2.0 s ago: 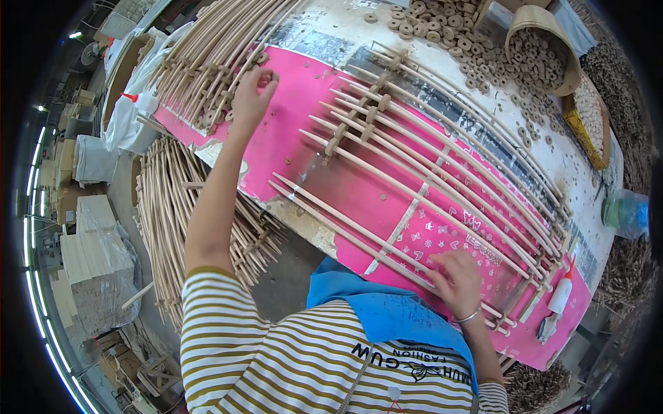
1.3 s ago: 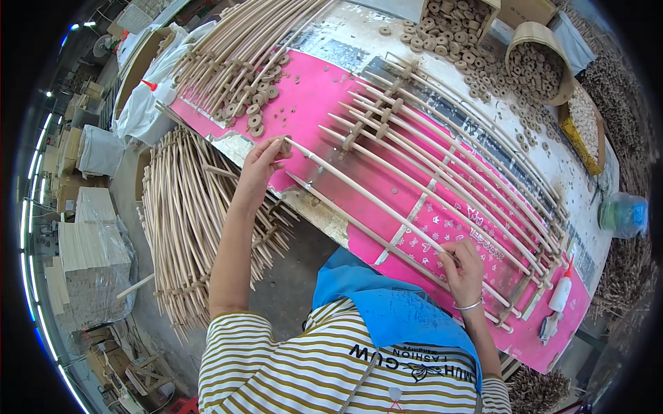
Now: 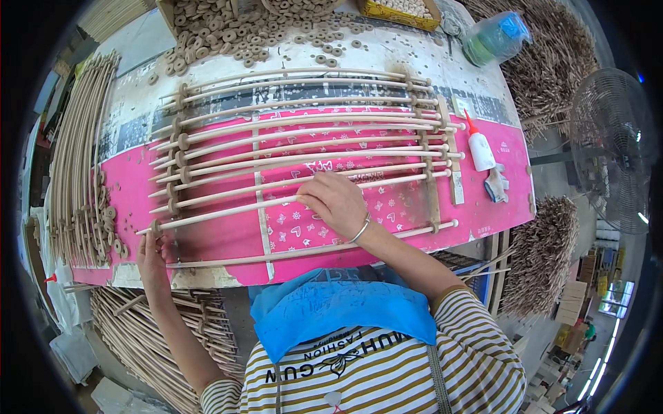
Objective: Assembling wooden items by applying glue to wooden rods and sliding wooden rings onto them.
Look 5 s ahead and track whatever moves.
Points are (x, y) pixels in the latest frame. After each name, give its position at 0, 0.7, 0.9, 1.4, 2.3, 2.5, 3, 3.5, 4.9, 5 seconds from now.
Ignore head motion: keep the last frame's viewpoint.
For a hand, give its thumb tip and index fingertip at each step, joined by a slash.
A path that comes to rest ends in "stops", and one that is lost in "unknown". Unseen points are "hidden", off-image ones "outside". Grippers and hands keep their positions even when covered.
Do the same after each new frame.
pointed wooden rod: (295, 254) (295, 254) (295, 254) (295, 254) (299, 251) (291, 251) (280, 233) (274, 224) (282, 221) (286, 219)
brown wooden ring: (156, 229) (166, 234) (169, 228) (165, 229) (172, 228) stops
brown wooden ring: hidden hidden hidden hidden hidden hidden (114, 244) (143, 248) (177, 246) (181, 240)
left hand: (147, 232)/(154, 228) (174, 242)/(164, 226) (178, 238)/(169, 222) (172, 239)/(164, 219) (143, 243)/(134, 230) (122, 258)/(115, 250) (120, 241)/(110, 242) (136, 251)/(142, 242) (184, 257)/(172, 239) (184, 253)/(173, 235)
right hand: (300, 199)/(305, 195) (311, 205)/(312, 195) (311, 201)/(313, 194) (306, 204)/(309, 197) (326, 242)/(323, 223) (349, 255)/(345, 235) (348, 231)/(346, 225) (340, 222)/(339, 214) stops

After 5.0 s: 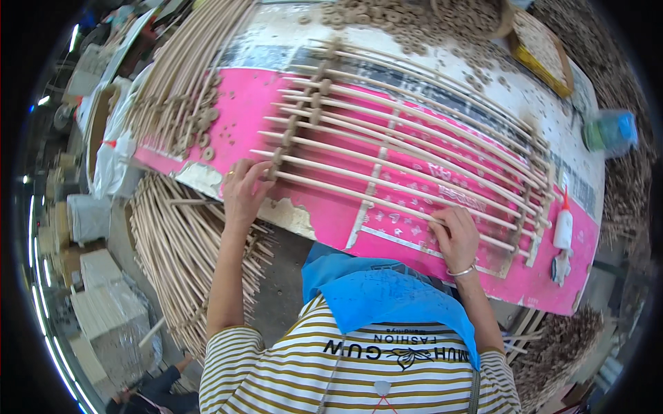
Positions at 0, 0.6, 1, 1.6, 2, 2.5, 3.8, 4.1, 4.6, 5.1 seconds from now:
pointed wooden rod: (385, 183) (385, 183) (385, 183) (385, 183) (387, 180) (156, 221) hidden hidden hidden hidden
pointed wooden rod: (380, 202) (398, 209) (397, 209) (390, 203) (380, 199) (146, 257) hidden hidden hidden hidden
brown wooden ring: (279, 155) (279, 155) (279, 155) (279, 155) (261, 161) hidden hidden hidden hidden hidden
brown wooden ring: (271, 172) (254, 171) (255, 171) (267, 170) (255, 178) hidden hidden hidden hidden hidden
left hand: (267, 185)/(266, 164) (248, 180)/(249, 161) (255, 181)/(250, 159) (370, 204)/(379, 190) (369, 206)/(375, 196) (160, 240)/(155, 231) (161, 227)/(153, 228) (316, 156)/(320, 136) (381, 173)/(401, 158) (384, 172)/(391, 163)
right hand: (429, 222)/(435, 218) (411, 215)/(418, 212) (413, 217)/(419, 210) (441, 246)/(443, 241) (444, 242)/(444, 238) (448, 233)/(445, 228) (446, 245)/(446, 242) (444, 246)/(444, 242) (433, 245)/(434, 240) (431, 247)/(431, 241)

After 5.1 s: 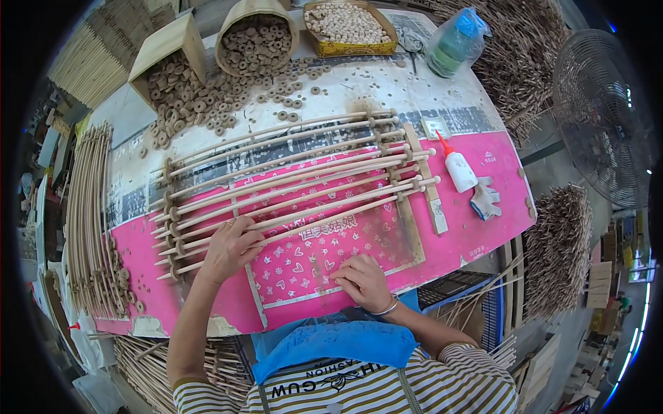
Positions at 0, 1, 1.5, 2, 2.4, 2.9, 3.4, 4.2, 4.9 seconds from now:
pair of wooden rods with rings: (285, 226) (158, 404) (169, 399) (166, 379) (169, 369) (177, 367) hidden hidden hidden
left hand: (260, 248)/(259, 238) (162, 401)/(158, 400) (172, 395)/(172, 396) (175, 379)/(164, 381) (176, 369)/(168, 373) (183, 369)/(175, 370) (155, 384)/(149, 383) (252, 214)/(259, 187) (251, 200)/(258, 182)
right hand: (339, 280)/(335, 277) (349, 261)/(345, 259) (354, 258)/(349, 255) (358, 254)/(353, 251) (363, 253)/(359, 250) (364, 255)/(360, 253) (359, 264)/(355, 262) (340, 277)/(336, 273) (341, 278)/(337, 273)

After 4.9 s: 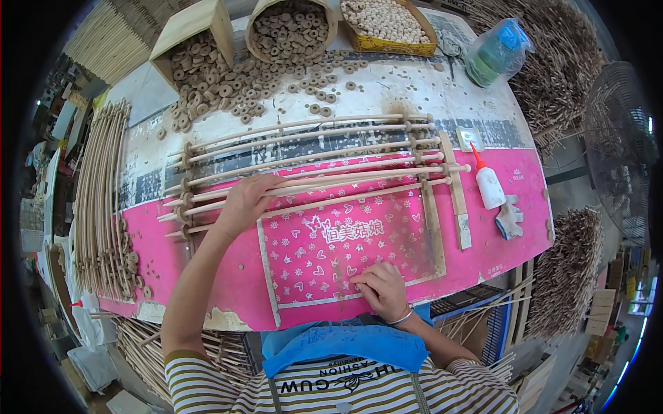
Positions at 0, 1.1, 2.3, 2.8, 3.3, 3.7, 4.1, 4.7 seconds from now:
pair of wooden rods with rings: (295, 197) (175, 397) hidden hidden hidden hidden hidden hidden
wooden rod with rings: (295, 181) (295, 181) (295, 181) (295, 181) (304, 200) (238, 235) (169, 278) (262, 220)
wooden rod with rings: (295, 175) (295, 175) (295, 175) (295, 175) (301, 185) (231, 222) (142, 269) (263, 211)
left hand: (272, 198)/(281, 179) (178, 395)/(169, 394) (155, 384)/(145, 384) (286, 214)/(288, 193) (272, 211)/(278, 197) (232, 252)/(231, 238) (164, 312)/(157, 298) (261, 233)/(284, 215)
right hand: (358, 285)/(355, 280) (372, 262)/(367, 259) (388, 268)/(382, 265) (361, 285)/(356, 281) (359, 285)/(355, 281) (369, 276)/(364, 274) (374, 259)/(369, 257) (365, 268)/(358, 252)

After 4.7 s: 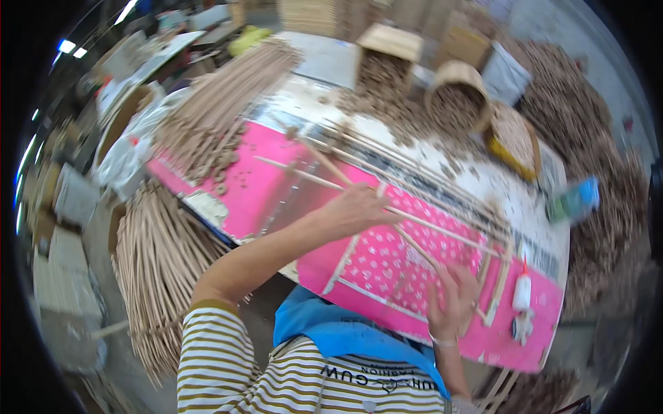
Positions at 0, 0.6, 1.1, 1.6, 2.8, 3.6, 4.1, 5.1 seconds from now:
wooden rod with rings: (378, 212) (393, 234) (393, 231) (375, 257) (387, 251) (379, 241) stops
wooden rod with rings: (383, 207) (404, 226) (406, 221) (390, 233) (409, 230) (383, 219) (399, 229) (388, 215)
left hand: (379, 217)/(405, 217) (360, 206)/(385, 197) (365, 202)/(380, 196) (354, 245)/(369, 237) (363, 227)/(374, 220) (369, 232)/(381, 222) (286, 179)/(294, 170) (305, 177)/(311, 168)
right hand: (433, 285)/(440, 269) (412, 240)/(412, 229) (418, 237)/(418, 224) (430, 249)/(429, 244) (417, 236)/(417, 232) (428, 240)/(426, 233) (417, 237)/(416, 232) (427, 236)/(427, 231)

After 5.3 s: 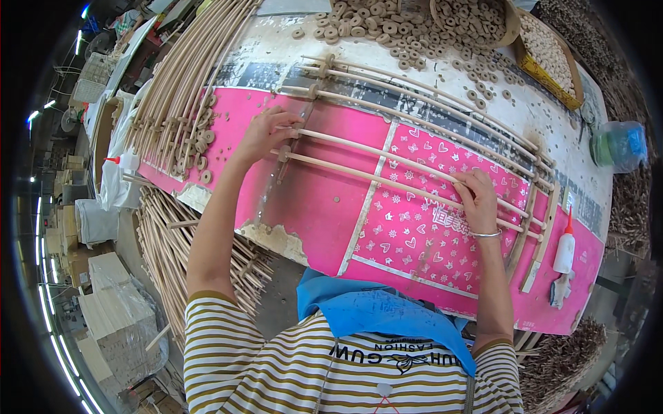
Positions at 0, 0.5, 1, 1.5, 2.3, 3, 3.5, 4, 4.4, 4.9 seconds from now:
wooden rod with rings: (399, 185) (399, 185) (399, 185) (404, 167) (169, 235) hidden hidden hidden hidden hidden
wooden rod with rings: (404, 160) (403, 160) (405, 159) (395, 158) (143, 260) hidden hidden hidden hidden hidden
wooden rod with rings: (416, 119) (416, 119) (416, 119) (416, 119) (416, 119) (416, 119) (416, 119) (416, 119) (446, 139) (453, 143)
left hand: (294, 134)/(299, 120) (295, 134)/(299, 123) (353, 175)/(364, 154) (378, 177)/(380, 166) (162, 259)/(158, 252) (175, 269)/(176, 275) (141, 269)/(135, 269) (376, 99)/(395, 86) (379, 87)/(399, 80) (380, 86)/(392, 82)
right hand: (458, 184)/(457, 177) (458, 186)/(456, 177) (460, 184)/(459, 174) (465, 183)/(463, 174) (487, 172)/(482, 159) (437, 184)/(430, 176) (476, 163)/(475, 153) (441, 186)/(443, 169) (445, 145)/(447, 133) (448, 143)/(448, 140)

